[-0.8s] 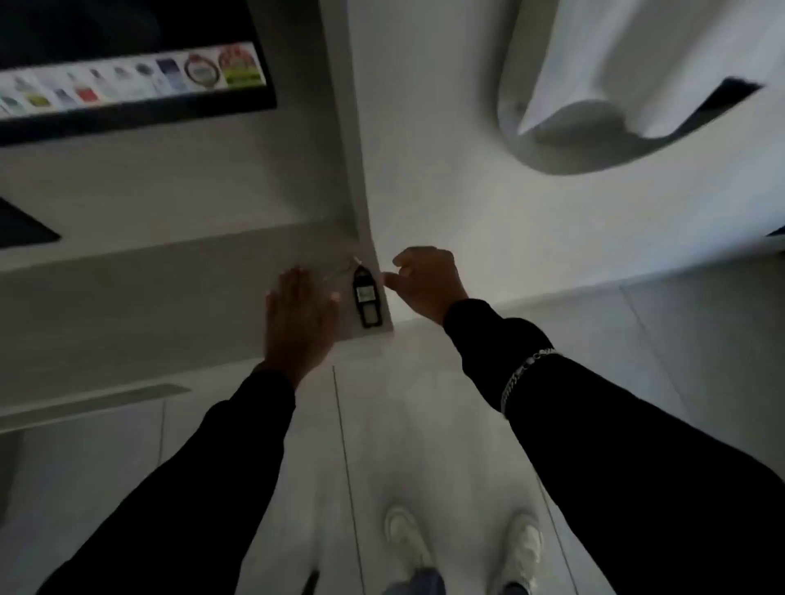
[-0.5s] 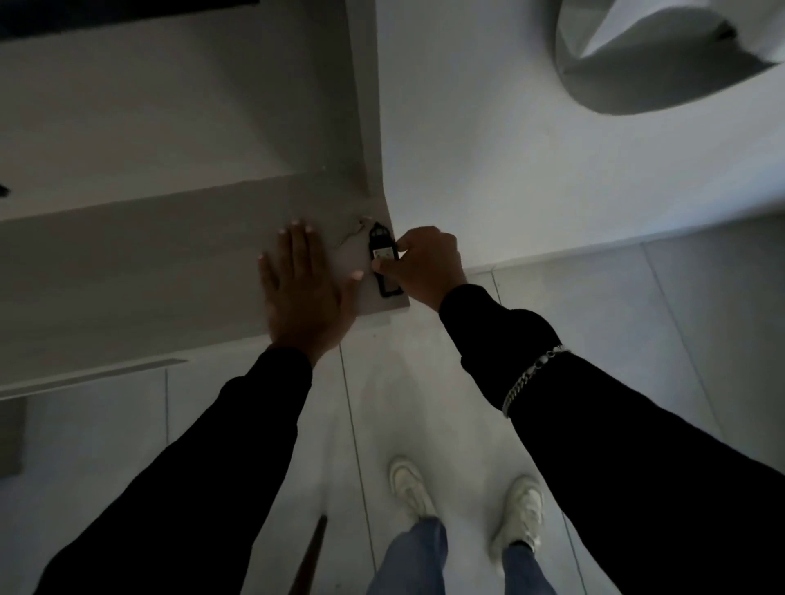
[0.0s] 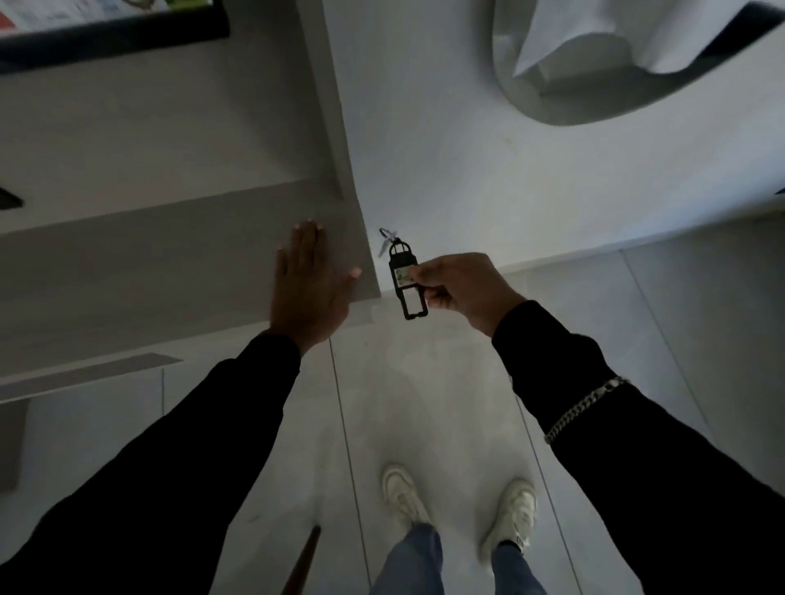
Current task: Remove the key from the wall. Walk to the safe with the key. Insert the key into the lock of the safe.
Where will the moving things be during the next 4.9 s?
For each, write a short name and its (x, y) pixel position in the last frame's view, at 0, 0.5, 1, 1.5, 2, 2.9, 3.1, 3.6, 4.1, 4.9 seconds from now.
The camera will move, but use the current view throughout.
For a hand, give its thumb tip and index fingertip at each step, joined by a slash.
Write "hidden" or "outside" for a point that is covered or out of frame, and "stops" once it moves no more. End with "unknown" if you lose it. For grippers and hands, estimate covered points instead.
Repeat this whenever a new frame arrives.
key with black numbered tag: (406, 277) (751, 363) outside outside outside outside outside outside outside outside
left hand: (353, 268)/(320, 233) (739, 324)/(714, 239) outside outside outside outside outside outside outside outside
right hand: (414, 276)/(414, 279) (759, 365)/(743, 356) outside outside outside outside outside outside outside outside

